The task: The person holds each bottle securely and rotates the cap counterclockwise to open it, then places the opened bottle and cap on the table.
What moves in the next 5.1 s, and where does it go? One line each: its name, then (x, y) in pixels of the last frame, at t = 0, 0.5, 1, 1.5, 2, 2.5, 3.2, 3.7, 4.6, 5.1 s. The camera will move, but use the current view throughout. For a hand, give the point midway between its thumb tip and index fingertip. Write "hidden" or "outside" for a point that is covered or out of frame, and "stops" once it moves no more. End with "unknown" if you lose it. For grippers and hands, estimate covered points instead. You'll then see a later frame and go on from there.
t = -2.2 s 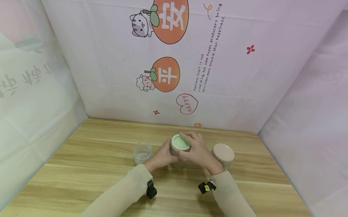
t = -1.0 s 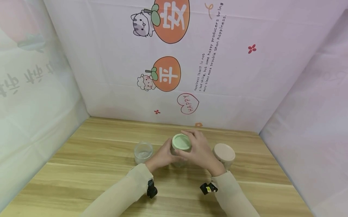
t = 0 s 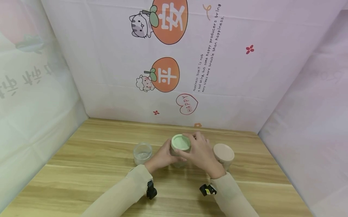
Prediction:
right hand: (183, 144) (180, 145) (178, 144) (176, 144) (177, 144) (183, 142) (186, 144) (183, 143) stops

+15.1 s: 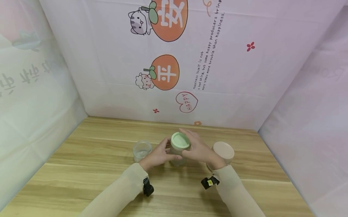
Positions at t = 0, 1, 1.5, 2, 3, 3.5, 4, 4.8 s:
green jar lid: (181, 141) (181, 141) (181, 141) (181, 140) (181, 141) (181, 141) (183, 138) (188, 139)

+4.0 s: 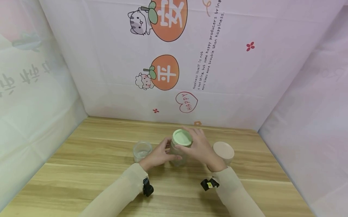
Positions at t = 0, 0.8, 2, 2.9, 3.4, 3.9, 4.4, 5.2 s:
green jar lid: (183, 138) (188, 139) (197, 153) (188, 175) (182, 180) (179, 182) stops
right hand: (182, 137) (188, 138) (198, 152) (191, 174) (186, 178) (183, 180) stops

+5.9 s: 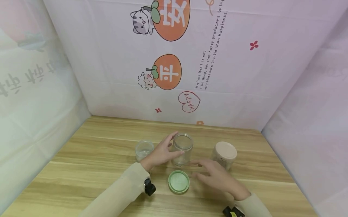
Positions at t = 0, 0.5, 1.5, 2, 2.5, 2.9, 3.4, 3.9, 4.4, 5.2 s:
left hand: (184, 141) (192, 140) (218, 157) (222, 155) (224, 156) stops
right hand: (195, 168) (212, 154) (229, 150) (229, 148) (229, 148) stops

